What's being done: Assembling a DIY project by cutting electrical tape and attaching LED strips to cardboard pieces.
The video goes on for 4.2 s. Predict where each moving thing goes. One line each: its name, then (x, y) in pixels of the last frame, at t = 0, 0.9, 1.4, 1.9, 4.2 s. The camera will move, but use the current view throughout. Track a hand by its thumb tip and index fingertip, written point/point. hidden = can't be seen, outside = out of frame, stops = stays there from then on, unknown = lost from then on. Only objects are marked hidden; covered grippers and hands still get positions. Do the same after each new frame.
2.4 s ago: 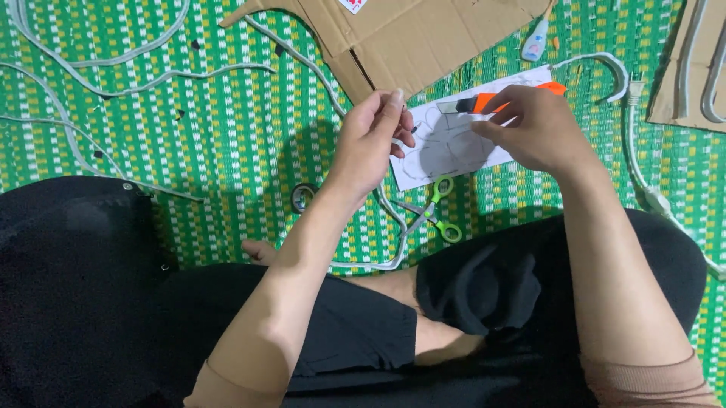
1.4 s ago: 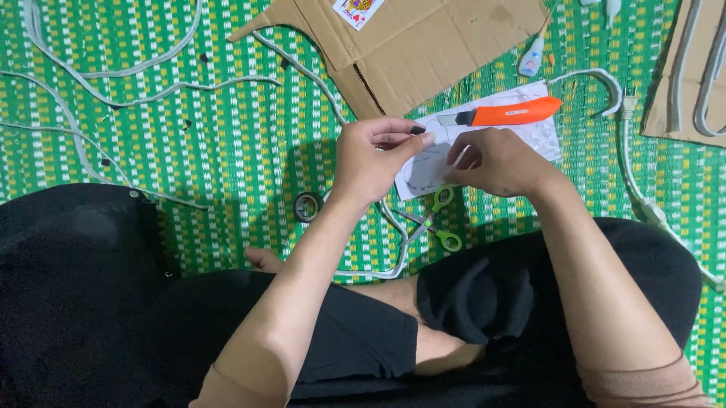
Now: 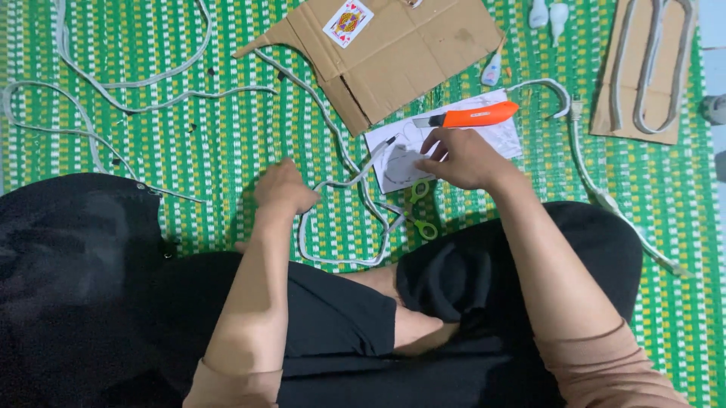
left hand: (313, 199)/(289, 174) (385, 115)/(382, 111) (394, 118)/(393, 118) (400, 121)/(397, 121) (402, 105)/(409, 138)
right hand: (423, 166)/(425, 153) (400, 143)/(398, 137) (404, 131)/(401, 143) (410, 135)/(400, 142) (628, 107)/(633, 55)

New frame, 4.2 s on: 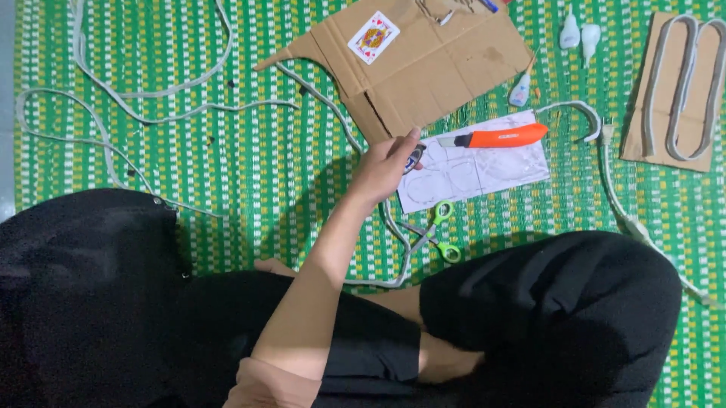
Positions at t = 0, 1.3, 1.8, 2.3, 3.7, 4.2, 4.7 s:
black electrical tape roll: (413, 158) (426, 160) (423, 157) (418, 157) (429, 156) stops
left hand: (419, 132)/(424, 163) (435, 141)/(432, 168) (433, 139)/(430, 167) (425, 136)/(423, 163) (424, 158)/(418, 140) (406, 143)/(412, 139) (406, 142)/(409, 144)
right hand: (645, 139)/(650, 89) (609, 154)/(617, 105) (593, 157)/(602, 109) (628, 166)/(643, 63) (436, 175)/(435, 167) (429, 175)/(426, 162) (431, 177)/(425, 158)

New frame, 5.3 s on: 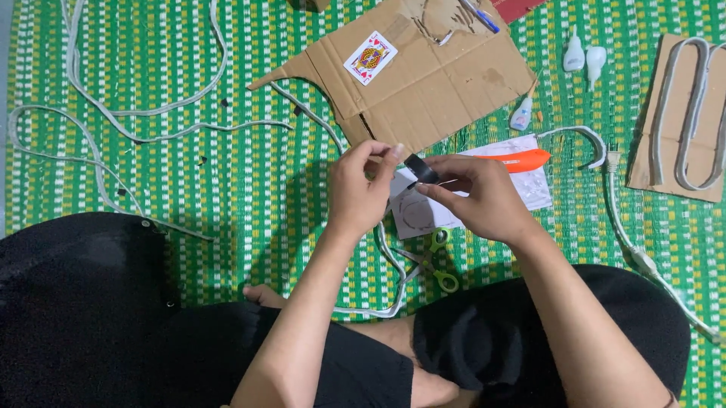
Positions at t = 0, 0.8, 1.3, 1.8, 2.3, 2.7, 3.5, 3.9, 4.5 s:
left hand: (396, 146)/(394, 157) (404, 162)/(405, 164) (398, 160)/(394, 163) (403, 163)/(404, 163) (399, 160)/(394, 166) (399, 156)/(400, 167) (400, 164)/(400, 167) (395, 158)/(403, 169) (398, 164)/(401, 163)

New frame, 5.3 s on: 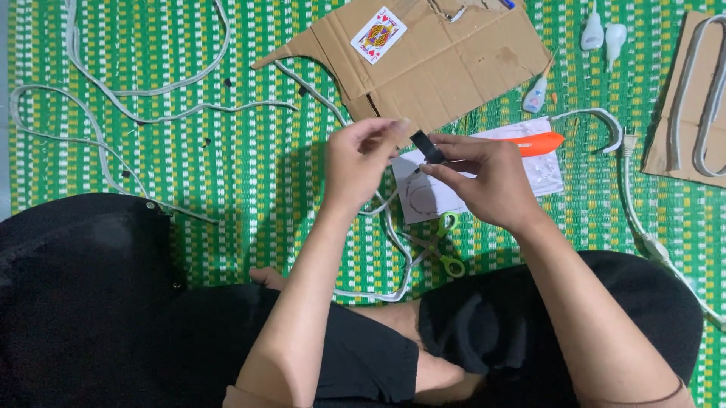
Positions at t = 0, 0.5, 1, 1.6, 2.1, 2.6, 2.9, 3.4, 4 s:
black electrical tape roll: (428, 148) (421, 154) (422, 152) (421, 156) (418, 159) (404, 158) (420, 173) (410, 215) (443, 352)
green-handled scissors: (438, 246) (438, 246) (438, 246) (438, 246) (438, 246) (438, 246) (464, 256) (510, 274) outside
left hand: (403, 126)/(399, 128) (404, 137)/(407, 138) (387, 123)/(388, 129) (401, 136)/(406, 135) (399, 142)/(396, 142) (391, 139)/(392, 138) (401, 154)/(405, 152) (399, 184)/(407, 180) (458, 326)/(455, 310)
right hand: (431, 171)/(426, 146) (429, 178)/(424, 152) (428, 179)/(424, 151) (427, 183)/(422, 153) (426, 188)/(418, 158) (461, 250)/(443, 210) (454, 238)/(447, 216) (513, 270)/(516, 232) (600, 363)/(544, 320)

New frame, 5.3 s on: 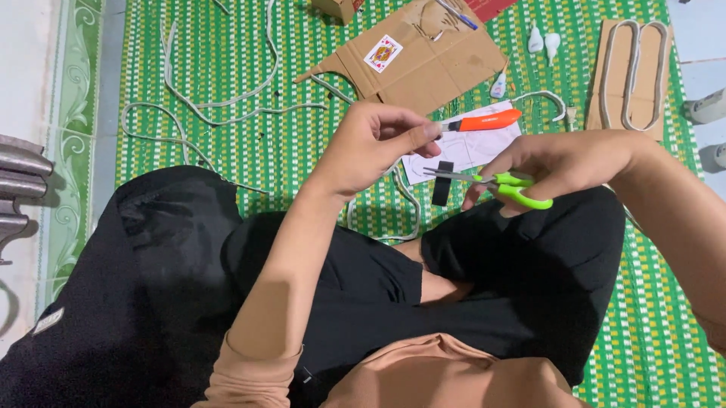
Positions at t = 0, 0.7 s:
black electrical tape roll: (442, 185) (469, 174)
green-handled scissors: (496, 185) (528, 175)
left hand: (435, 134)/(439, 134) (443, 139)/(450, 123)
right hand: (516, 207)/(474, 209) (546, 202)/(498, 198)

